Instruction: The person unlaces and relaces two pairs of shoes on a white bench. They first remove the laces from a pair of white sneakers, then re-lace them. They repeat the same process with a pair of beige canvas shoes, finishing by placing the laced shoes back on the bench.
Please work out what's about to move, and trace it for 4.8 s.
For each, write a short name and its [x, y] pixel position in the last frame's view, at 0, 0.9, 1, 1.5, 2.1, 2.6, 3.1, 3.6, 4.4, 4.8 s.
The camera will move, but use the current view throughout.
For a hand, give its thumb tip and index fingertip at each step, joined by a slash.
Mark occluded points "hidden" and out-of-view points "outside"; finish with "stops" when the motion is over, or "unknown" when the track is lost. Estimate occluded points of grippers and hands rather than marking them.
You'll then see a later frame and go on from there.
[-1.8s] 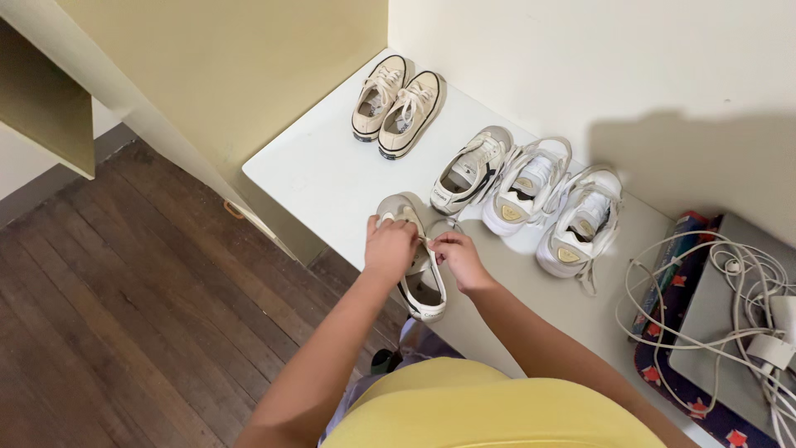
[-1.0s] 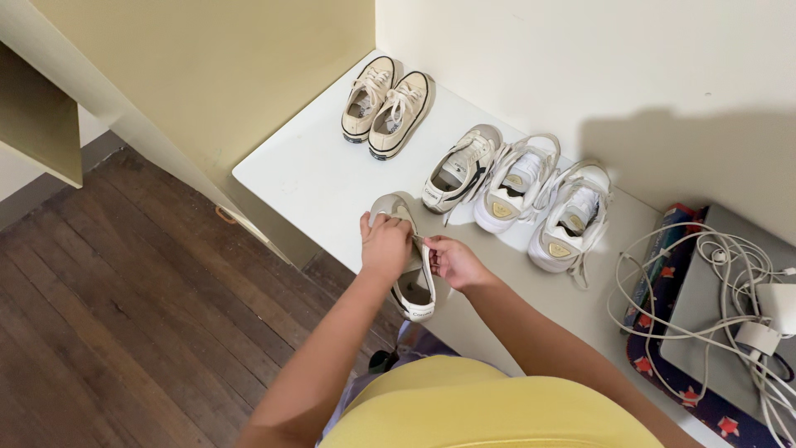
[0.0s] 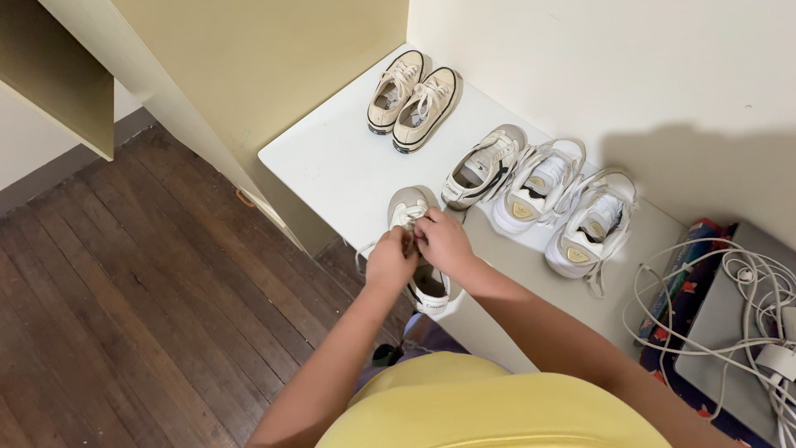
white shoelace: [412, 220] [422, 222] [431, 222] [407, 224] [423, 218] [407, 224] [416, 220] [400, 225] [379, 231] [403, 220]
left hand: [413, 251]/[405, 239] [403, 251]/[395, 241] [402, 250]/[395, 241] [403, 251]/[396, 240] [418, 239]/[415, 225] [384, 223]/[374, 225] [416, 229]/[411, 227] [378, 224]/[366, 208] [310, 225]/[294, 210] [416, 262]/[404, 238]
right hand: [421, 240]/[420, 235] [445, 214]/[449, 212] [477, 197]/[478, 195] [409, 242]/[412, 237] [432, 237]/[445, 217] [428, 235]/[439, 236] [432, 233]/[436, 238] [434, 230]/[438, 236] [433, 232]/[442, 231] [421, 241]/[410, 228]

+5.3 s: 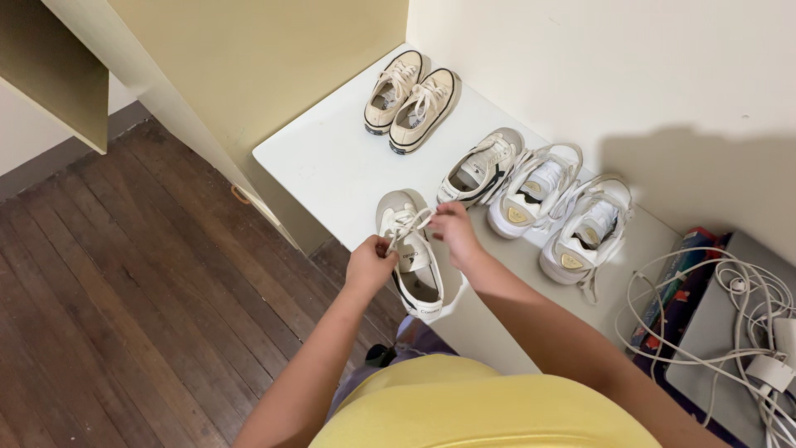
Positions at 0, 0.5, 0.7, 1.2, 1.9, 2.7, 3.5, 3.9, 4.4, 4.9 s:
white shoelace: [409, 224] [402, 225] [424, 224] [401, 225] [417, 226] [414, 222] [423, 224] [387, 227] [416, 222] [381, 224]
left hand: [395, 254]/[388, 247] [398, 255]/[392, 247] [398, 255]/[391, 249] [398, 256]/[391, 247] [406, 233]/[406, 223] [415, 229]/[413, 227] [421, 232]/[413, 226] [339, 221]/[331, 224] [413, 227]/[410, 217] [330, 221]/[315, 224]
right hand: [434, 217]/[437, 209] [413, 237]/[415, 237] [478, 199]/[484, 200] [404, 244]/[405, 241] [423, 252]/[437, 230] [428, 234]/[434, 239] stops

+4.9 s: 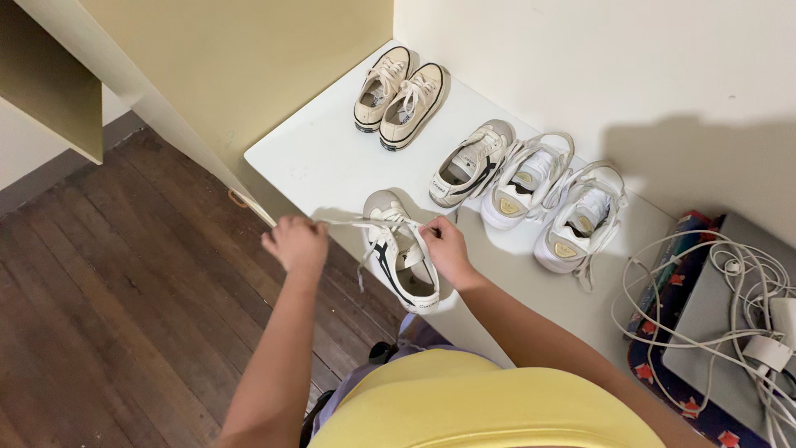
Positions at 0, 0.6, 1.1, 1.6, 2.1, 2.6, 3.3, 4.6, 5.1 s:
white shoelace: [373, 224] [392, 221] [393, 221] [386, 222] [404, 218] [390, 222] [416, 210] [415, 223] [418, 223]
left hand: [322, 224]/[308, 228] [403, 246]/[387, 237] [387, 246]/[373, 238] [384, 246]/[369, 238] [382, 247]/[371, 237] [387, 247]/[375, 236] [399, 241]/[394, 228] [399, 230]/[398, 225] [394, 231]/[392, 232]
right hand: [421, 228]/[426, 233] [407, 236]/[398, 221] [409, 220]/[410, 218] [400, 240]/[393, 226] [443, 179]/[452, 181] [398, 232]/[395, 226] [453, 173]/[436, 176] [415, 217]/[407, 224] [423, 220]/[422, 207]

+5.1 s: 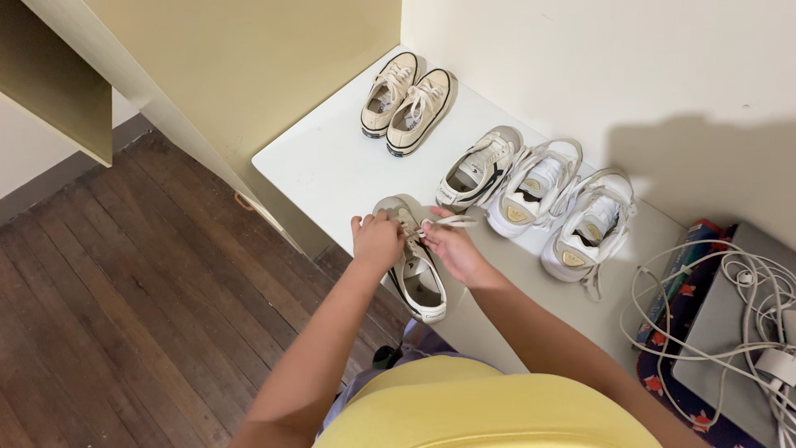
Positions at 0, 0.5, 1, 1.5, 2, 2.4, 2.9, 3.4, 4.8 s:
white shoelace: [424, 228] [423, 232] [432, 224] [417, 226] [402, 226] [418, 227] [417, 225] [385, 230] [410, 225]
left hand: [400, 236]/[397, 236] [419, 229]/[413, 228] [439, 204]/[437, 202] [403, 233]/[400, 226] [377, 229]/[369, 232] [413, 237]/[411, 229] [409, 232]/[406, 221] [344, 227]/[336, 229] [402, 234]/[400, 220]
right hand: [429, 225]/[428, 211] [411, 253]/[430, 224] [426, 239]/[429, 227] [413, 252]/[421, 232] [423, 233]/[426, 229] stops

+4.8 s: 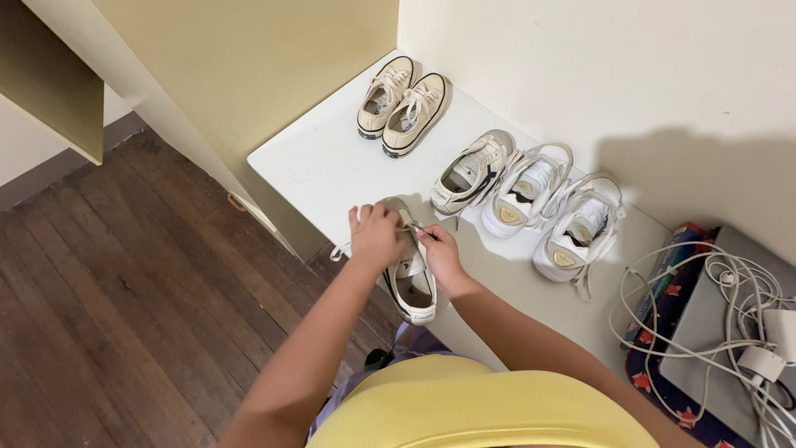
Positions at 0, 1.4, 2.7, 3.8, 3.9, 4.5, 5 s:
white shoelace: [404, 228] [399, 234] [391, 238] [394, 235] [395, 234] [418, 226] [396, 233]
left hand: [397, 236]/[395, 223] [411, 259]/[391, 237] [394, 251]/[385, 245] [393, 253]/[389, 239] [396, 251]/[385, 235] stops
right hand: [420, 232]/[417, 236] [414, 244]/[402, 227] [400, 247]/[400, 236] [402, 244]/[402, 231] [400, 244]/[402, 234] [461, 209]/[469, 207] [403, 245]/[403, 237]

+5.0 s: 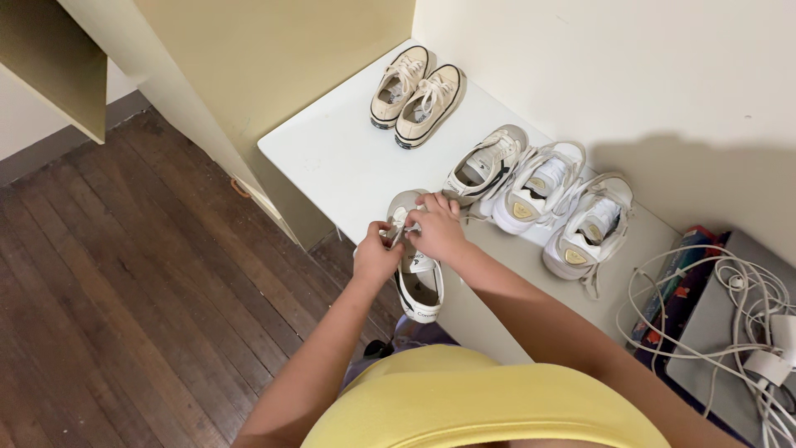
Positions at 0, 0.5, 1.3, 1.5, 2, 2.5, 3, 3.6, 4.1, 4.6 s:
white shoelace: [403, 225] [427, 219] [426, 222] [427, 221] [413, 220] [427, 218] [398, 217] [420, 219] [398, 218] [415, 218]
left hand: [401, 247]/[387, 229] [401, 248]/[385, 227] [411, 227]/[411, 221] [415, 227]/[412, 220] [400, 219]/[387, 215] [411, 219]/[413, 213] [376, 207]/[362, 209] [409, 217]/[412, 213] [373, 204]/[370, 200] [406, 219]/[409, 206]
right hand: [410, 237]/[410, 229] [478, 186]/[484, 187] [426, 235]/[429, 226] [432, 231]/[432, 228] stops

